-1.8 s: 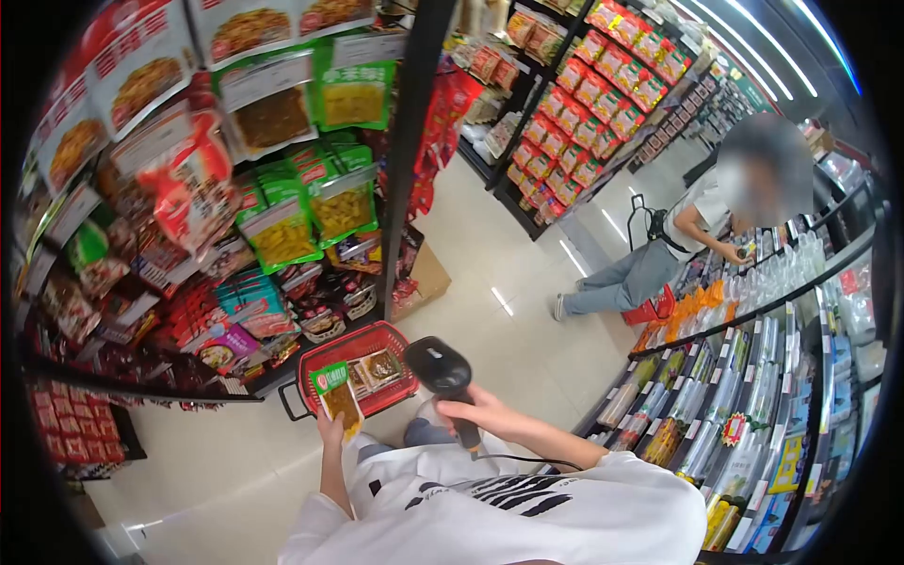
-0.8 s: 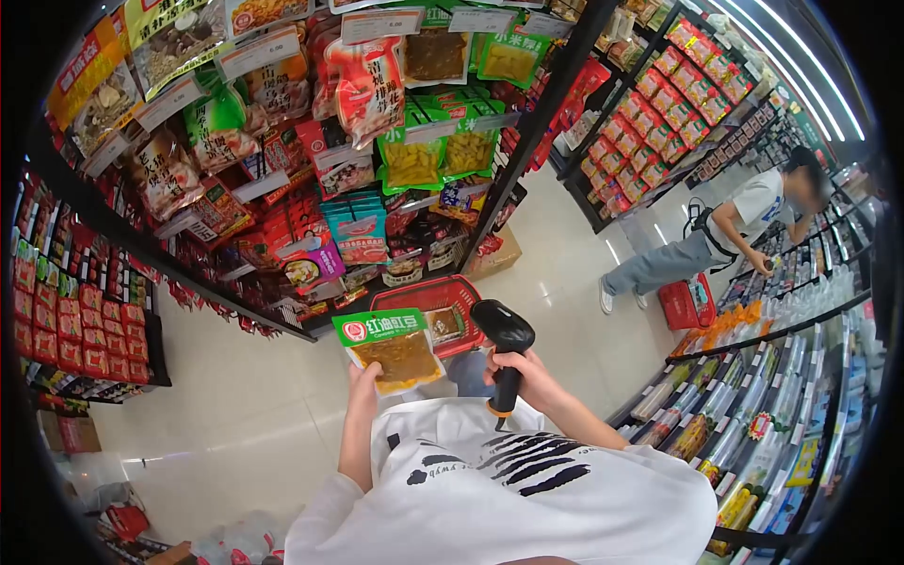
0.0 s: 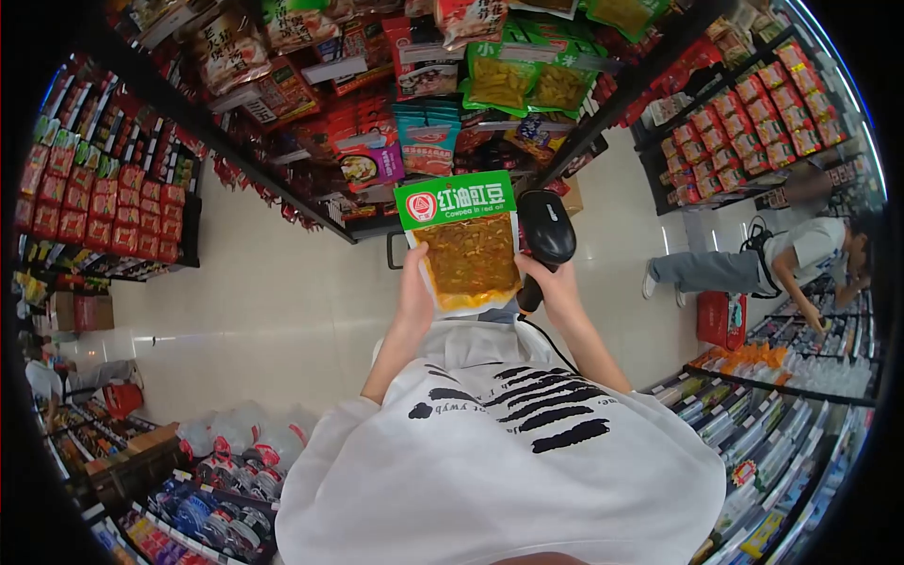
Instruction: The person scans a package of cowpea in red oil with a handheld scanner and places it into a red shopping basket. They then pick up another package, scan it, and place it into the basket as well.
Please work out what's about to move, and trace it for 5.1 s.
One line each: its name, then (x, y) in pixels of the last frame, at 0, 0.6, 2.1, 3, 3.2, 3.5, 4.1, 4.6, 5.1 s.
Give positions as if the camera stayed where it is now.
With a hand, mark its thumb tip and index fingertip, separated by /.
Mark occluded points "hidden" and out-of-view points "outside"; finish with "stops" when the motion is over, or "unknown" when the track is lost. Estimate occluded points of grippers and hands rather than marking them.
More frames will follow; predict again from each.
green and white cowpea package: (462, 243) (472, 245) (461, 266) (460, 263) (450, 262) (435, 260) (434, 262) (422, 287) (437, 284)
black handheld barcode scanner: (545, 232) (555, 216) (721, 354) (716, 315) (714, 309) (685, 274) (629, 218) (591, 186) (566, 214)
left hand: (423, 246)/(436, 233) (478, 227)/(502, 253) (462, 250)/(495, 270) (472, 259)/(500, 278) unknown
right hand: (519, 261)/(526, 235) (532, 240)/(533, 213) unknown

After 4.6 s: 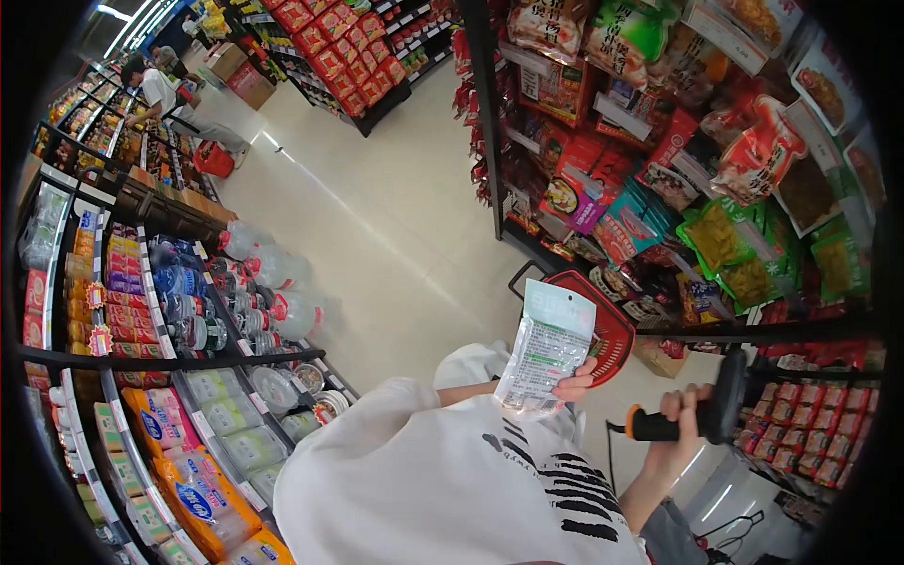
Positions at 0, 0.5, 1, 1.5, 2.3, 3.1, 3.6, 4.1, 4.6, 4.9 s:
green and white cowpea package: (547, 346) (557, 354) (550, 358) (568, 372) (618, 388) (647, 380) (592, 368) (530, 369) (519, 420) (504, 461)
black handheld barcode scanner: (720, 400) (685, 397) (640, 390) (627, 393) (670, 412) (720, 418) (650, 422) (619, 417) (601, 457) (581, 512)
left hand: (567, 352)/(574, 375) (569, 352)/(583, 381) (567, 348)/(597, 372) (574, 372)/(595, 396) (602, 379)/(615, 380) (623, 394)/(632, 380) (568, 346)/(589, 343) (541, 366)/(540, 379) (528, 406)/(528, 422) (504, 449)/(503, 464)
right hand: (684, 412)/(700, 395) (651, 404)/(667, 393) (609, 401)/(620, 390) (597, 401)/(604, 391) (643, 413)/(652, 403) (691, 418)/(693, 414) (629, 417)/(629, 412) (596, 415)/(598, 412) (575, 456)/(582, 451) (559, 508)/(565, 504)

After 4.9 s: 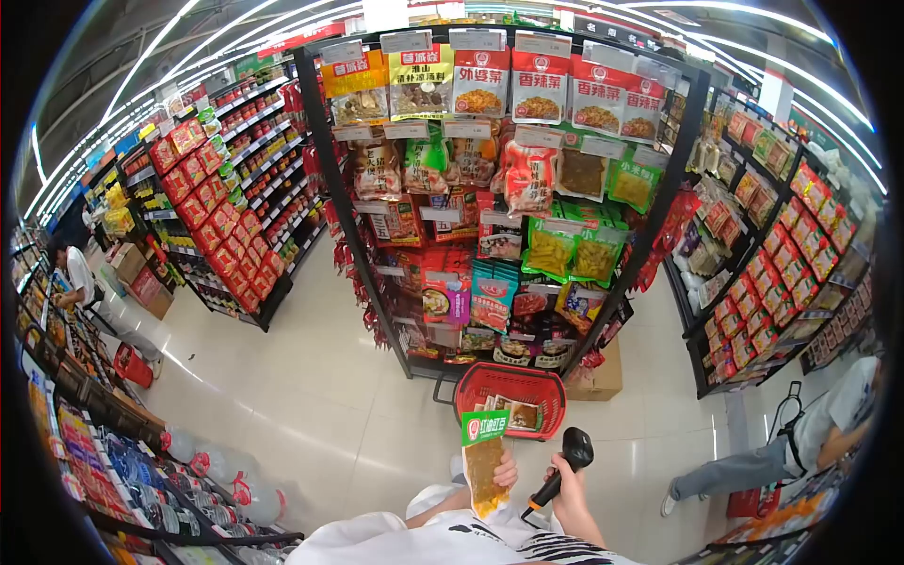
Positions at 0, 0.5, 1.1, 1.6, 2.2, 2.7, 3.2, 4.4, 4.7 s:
green and white cowpea package: (486, 462) (511, 495) (476, 486) (340, 446) (306, 418) (385, 365) (514, 341) (553, 321) (527, 331)
black handheld barcode scanner: (576, 451) (591, 504) (545, 509) (447, 486) (421, 462) (487, 380) (573, 355) (597, 342) (592, 334)
left hand: (479, 454)/(487, 464) (497, 481)/(516, 489) (451, 492)/(463, 479) (331, 466)/(331, 450) (294, 433)/(294, 429) (371, 376)/(371, 376) (486, 347)/(492, 335) (530, 318)/(536, 319) (516, 323)/(532, 332)
right hand: (554, 458)/(559, 457) (569, 512)/(573, 509) (518, 517)/(523, 513) (420, 495)/(430, 491) (401, 468)/(412, 465) (466, 391)/(471, 390) (552, 358)/(555, 357) (572, 351)/(582, 344) (574, 344)/(573, 337)

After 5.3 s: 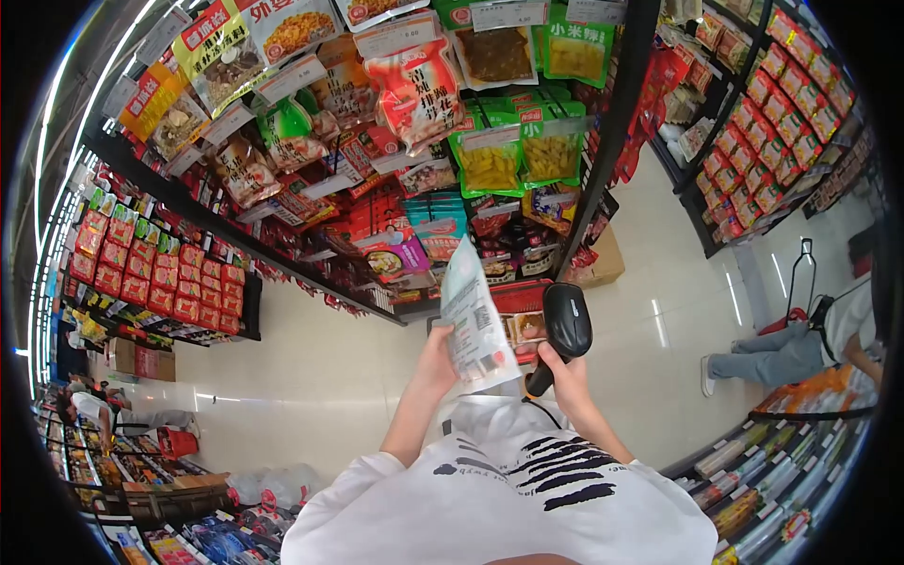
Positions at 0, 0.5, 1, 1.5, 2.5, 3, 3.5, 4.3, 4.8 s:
green and white cowpea package: (476, 319) (494, 326) (472, 316) (440, 342) (494, 345) (499, 339) (443, 342) (490, 402) (537, 471)
black handheld barcode scanner: (566, 322) (569, 325) (576, 321) (583, 314) (679, 346) (597, 332) (523, 331) (578, 409) (573, 409)
left hand: (453, 325)/(469, 319) (461, 347)/(464, 314) (457, 364)/(438, 319) (433, 368)/(443, 344) (496, 346)/(544, 376) (473, 356)/(484, 335) (427, 382)/(408, 349) (486, 461)/(449, 408) (484, 465)/(481, 437)
right hand: (540, 344)/(538, 328) (533, 353)/(546, 325) (545, 345)/(551, 326) (556, 333)/(561, 321) (651, 349)/(656, 341) (568, 352)/(570, 331) (499, 368)/(503, 342) (545, 440)/(555, 418) (548, 441)/(553, 419)

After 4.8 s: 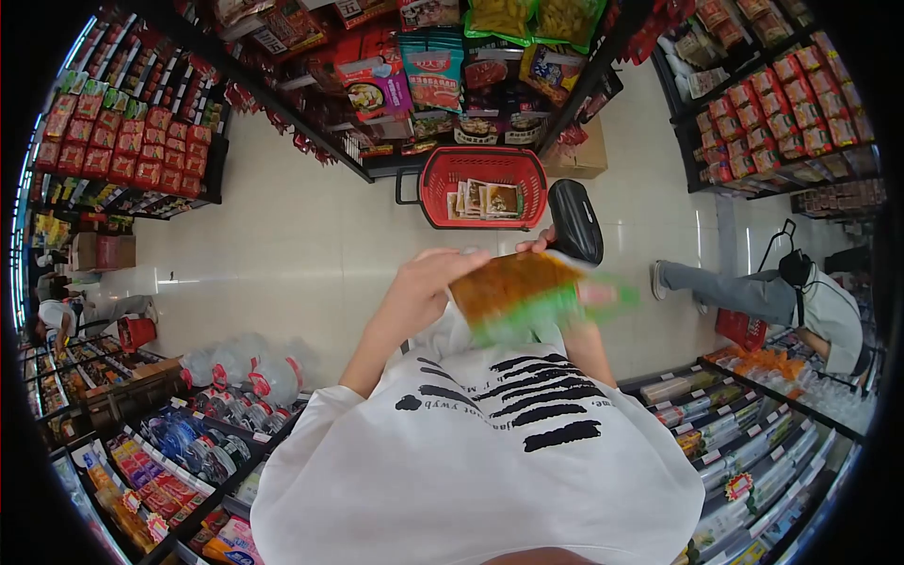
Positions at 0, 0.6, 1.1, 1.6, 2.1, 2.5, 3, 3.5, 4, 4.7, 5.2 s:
green and white cowpea package: (525, 297) (542, 236) (545, 196) (534, 195) (520, 164) (497, 166) (436, 141) (446, 138) (455, 134) (534, 109) (533, 111)
black handheld barcode scanner: (573, 223) (571, 139) (541, 108) (553, 132) (543, 115) (523, 118) (523, 122) (547, 131) (598, 155) (633, 171) (635, 129)
left hand: (461, 282)/(463, 241) (462, 212)/(490, 182) (456, 216)/(491, 179) (453, 210)/(491, 170) (467, 201)/(478, 159) (455, 200)/(460, 166) (446, 181)/(448, 168) (441, 166)/(446, 163) (457, 161)/(457, 140) (502, 114)/(525, 100) (480, 114)/(493, 93)
right hand: (541, 258)/(548, 234) (549, 174)/(540, 152) (564, 144)/(529, 128) (554, 159)/(532, 151) (526, 143)/(524, 139) (506, 150)/(506, 145) (495, 148)/(503, 134) (518, 154)/(521, 142) (572, 167)/(573, 161) (606, 172)/(606, 170) (605, 130)/(607, 121)

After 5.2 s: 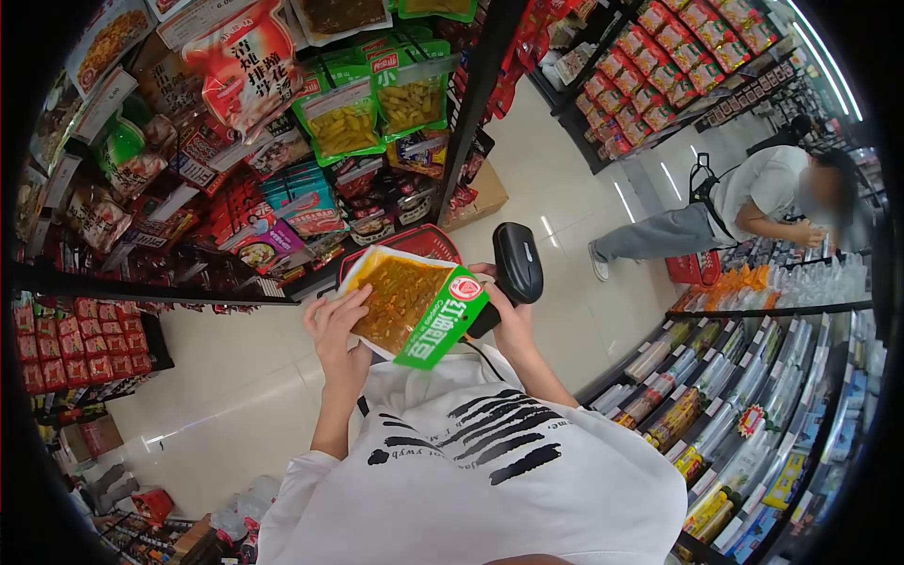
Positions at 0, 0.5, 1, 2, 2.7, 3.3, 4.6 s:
green and white cowpea package: (410, 304) (393, 279) (402, 307) (397, 309) (380, 313) (383, 315) (322, 329)
black handheld barcode scanner: (517, 264) (505, 271) (528, 290) (473, 285) (459, 288) (483, 309) (451, 339)
left hand: (364, 326)/(366, 312) (379, 323)/(370, 302) (411, 320)/(428, 342) (366, 326)/(374, 322) (358, 341)/(344, 311) (362, 340)/(348, 315) (329, 364)/(301, 342)
right hand: (487, 284)/(486, 266) (476, 295)/(471, 276) (500, 311)/(499, 297) (446, 323)/(448, 298) (430, 328)/(432, 298) (459, 338)/(461, 323) (431, 376)/(432, 362)

